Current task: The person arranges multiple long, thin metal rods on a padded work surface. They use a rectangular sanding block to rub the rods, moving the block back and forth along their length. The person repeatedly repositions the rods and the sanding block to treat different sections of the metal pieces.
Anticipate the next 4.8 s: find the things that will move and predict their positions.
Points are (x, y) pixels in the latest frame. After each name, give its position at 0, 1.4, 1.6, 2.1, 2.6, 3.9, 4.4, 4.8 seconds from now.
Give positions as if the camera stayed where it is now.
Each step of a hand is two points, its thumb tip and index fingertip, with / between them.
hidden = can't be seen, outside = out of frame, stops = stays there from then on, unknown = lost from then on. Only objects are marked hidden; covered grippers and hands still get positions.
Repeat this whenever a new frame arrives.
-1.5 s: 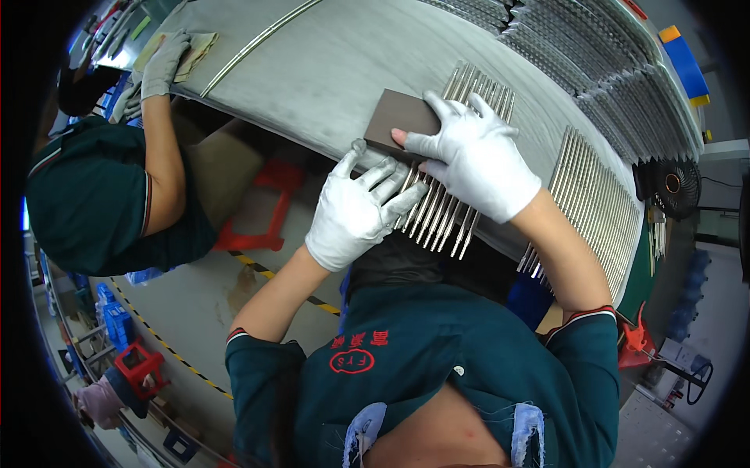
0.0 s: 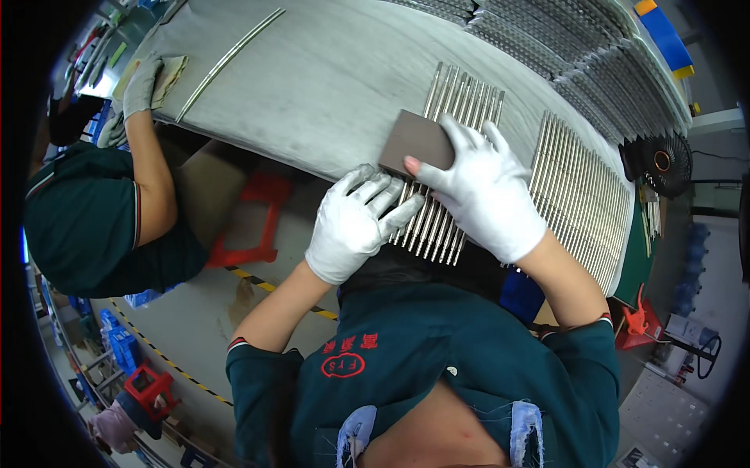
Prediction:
brown rectangular sanding block: (420, 146) (413, 143) (464, 166) (451, 90) (466, 134) (419, 134) (417, 161) (440, 152)
bunch of thin metal rods: (448, 175) (420, 168) (421, 155) (423, 155) (423, 154) (424, 163) (423, 148) (415, 152)
left hand: (393, 219)/(417, 192) (376, 210)/(399, 177) (374, 213)/(398, 180) (377, 225)/(402, 192) (393, 233)/(415, 201) (404, 252)/(418, 216) stops
right hand: (441, 191)/(411, 162) (443, 189)/(414, 156) (474, 207)/(447, 174) (462, 128)/(443, 91) (478, 180)/(473, 128) (453, 178)/(425, 145) (456, 205)/(421, 172) (474, 196)/(446, 158)

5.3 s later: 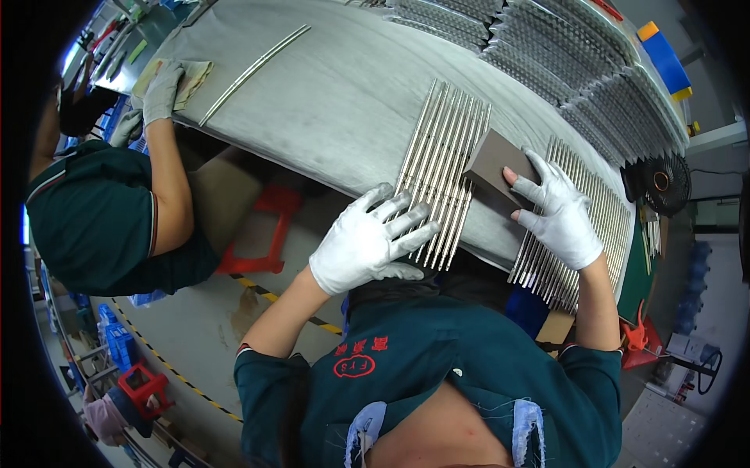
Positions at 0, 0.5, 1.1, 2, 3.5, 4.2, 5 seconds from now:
brown rectangular sanding block: (502, 172) (487, 172) (481, 170) (447, 163) (467, 152) (409, 151) (402, 152)
bunch of thin metal rods: (441, 173) (442, 173) (441, 174) (440, 183) (441, 174) (439, 186) (440, 188)
left hand: (412, 276)/(434, 218) (389, 242)/(413, 211) (398, 257)/(410, 216) (405, 263)/(411, 224) (385, 235)/(406, 200) (392, 237)/(406, 202) (393, 241)/(408, 202)
right hand: (517, 215)/(505, 172) (501, 215)/(488, 174) (498, 214)/(483, 173) (468, 198)/(441, 165) (483, 194)/(466, 155) (445, 191)/(415, 162) (437, 195)/(408, 166)

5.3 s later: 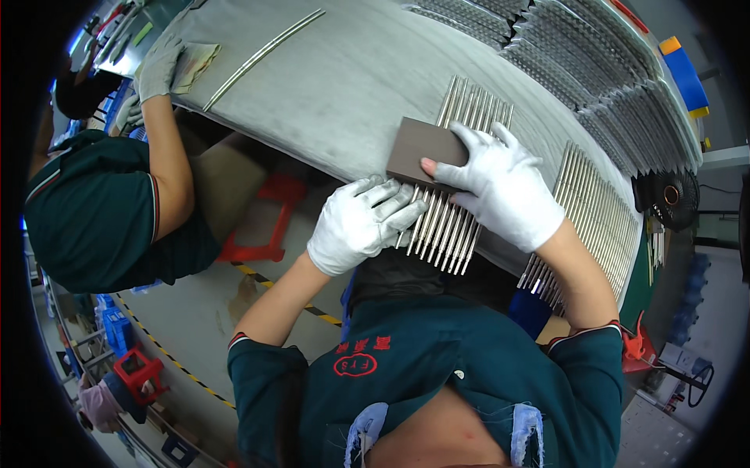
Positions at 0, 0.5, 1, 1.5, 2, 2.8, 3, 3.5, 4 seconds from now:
brown rectangular sanding block: (428, 154) (461, 39) (460, 29) (477, 45) (509, 157) (465, 113) (501, 149) (502, 150) (459, 147)
bunch of thin metal rods: (454, 187) (460, 172) (462, 172) (461, 168) (458, 170) (457, 176) (459, 173) (461, 173) (443, 177)
left hand: (401, 238)/(420, 201) (413, 272)/(414, 189) (428, 277)/(444, 196) (455, 290)/(487, 239) (453, 277)/(472, 205) (453, 275)/(475, 207) (454, 276)/(477, 209) (445, 283)/(467, 213) (405, 261)/(426, 188)
right hand: (457, 196)/(430, 164) (475, 54)/(469, 41) (495, 47)/(460, 40) (502, 64)/(479, 52) (520, 197)/(507, 159) (490, 155)/(469, 121) (517, 184)/(495, 152) (516, 191)/(498, 155) (480, 191)/(459, 157)

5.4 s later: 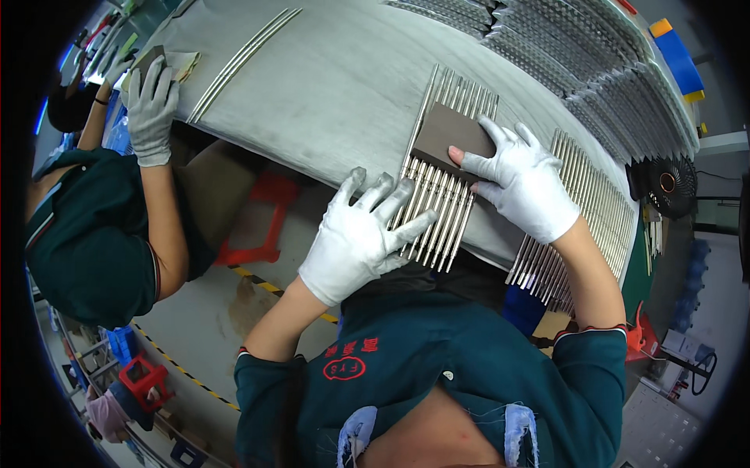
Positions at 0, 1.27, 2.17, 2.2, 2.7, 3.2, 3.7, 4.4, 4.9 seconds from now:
brown rectangular sanding block: (454, 142) (514, 111) (598, 213) (598, 212) (599, 217) (608, 212) stops
bunch of thin metal rods: (442, 173) (450, 169) (452, 164) (452, 165) (453, 163) (456, 162) stops
left hand: (399, 252)/(431, 206) (392, 229)/(431, 196) (432, 282)/(456, 209) (434, 284)/(462, 211) (450, 287)/(478, 216) (441, 269)/(440, 181) (425, 256)/(419, 163) (451, 282)/(462, 190) (433, 279)/(437, 184)
right hand: (475, 185)/(451, 151) (520, 164)/(520, 112) (591, 246)/(603, 212) (590, 246)/(604, 212) (580, 244)/(615, 211) (454, 292)/(460, 203) (461, 287)/(469, 213) (467, 288)/(478, 218) (466, 287)/(477, 219)

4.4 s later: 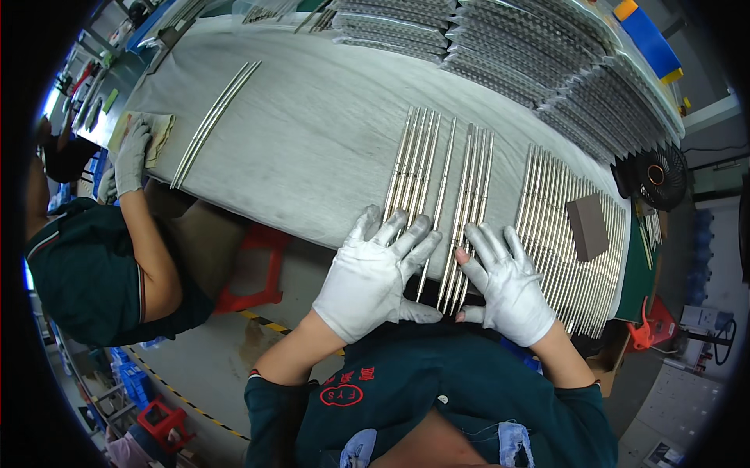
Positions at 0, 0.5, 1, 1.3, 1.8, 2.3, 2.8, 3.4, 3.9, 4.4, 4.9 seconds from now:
brown rectangular sanding block: (587, 227) (587, 227) (587, 227) (587, 227) (587, 227) (587, 227) (587, 227) (587, 227) (585, 227) (554, 221) (566, 223)
bunch of thin metal rods: (436, 205) (432, 204) (432, 203) (412, 197) stops
left hand: (434, 319)/(435, 229) (416, 319)/(409, 226) (433, 327)/(433, 240) (398, 314)/(390, 225) (397, 307)/(390, 228) (431, 328)/(438, 247) (448, 330)/(469, 274) (454, 330)/(474, 273) (457, 329)/(482, 273) (458, 325)/(479, 270) (429, 302)/(451, 255)
right hand: (455, 320)/(457, 252) (454, 319)/(457, 252) (447, 318)/(451, 247) (407, 313)/(410, 235) unknown

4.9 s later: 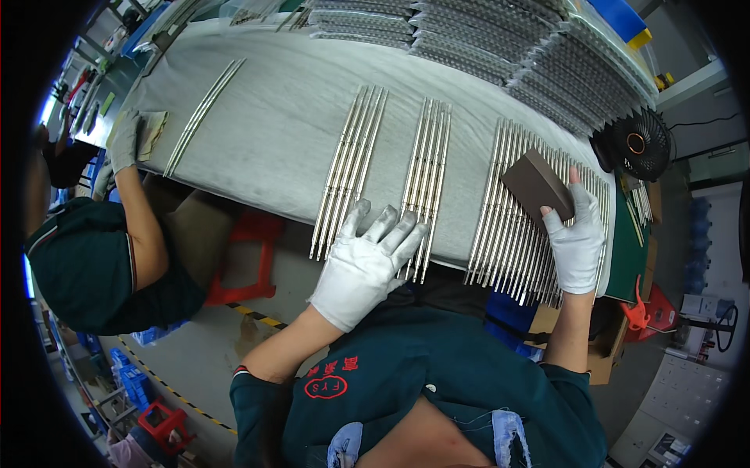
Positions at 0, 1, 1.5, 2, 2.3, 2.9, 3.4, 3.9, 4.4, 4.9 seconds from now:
brown rectangular sanding block: (538, 190) (465, 168) (411, 155) (444, 157) (568, 185) (571, 201) stops
left hand: (404, 276)/(422, 226) (422, 293)/(422, 250) (419, 290)/(421, 247) (411, 289)/(414, 248) (405, 293)/(414, 240) (366, 195)/(342, 152) (367, 211)/(343, 177) (329, 287)/(307, 266) (359, 300)/(357, 280) (361, 304)/(357, 283)
right hand: (545, 211)/(569, 171) (490, 184)/(462, 142) (445, 177)/(417, 132) (484, 176)/(453, 133) (578, 216)/(590, 165) (426, 265)/(435, 207) (437, 337)/(420, 300) (408, 319)/(405, 306) (402, 320)/(394, 307) (396, 323)/(385, 310)

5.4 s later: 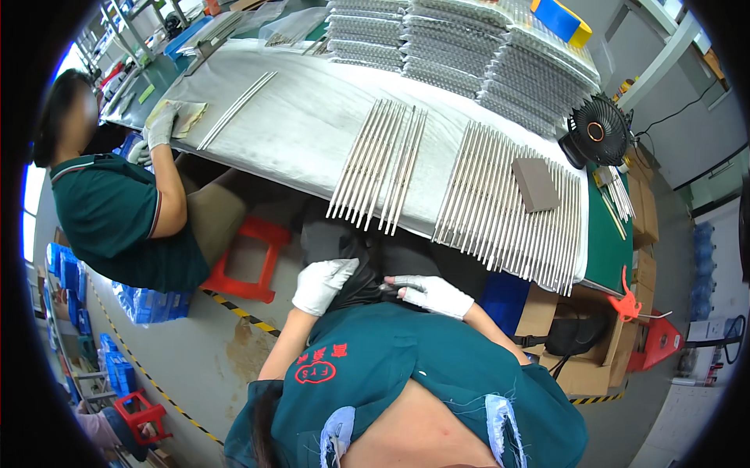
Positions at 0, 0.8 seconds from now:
left hand: (353, 269)/(352, 261) (384, 247)/(389, 182)
right hand: (395, 295)/(384, 281) (374, 304)/(359, 299)

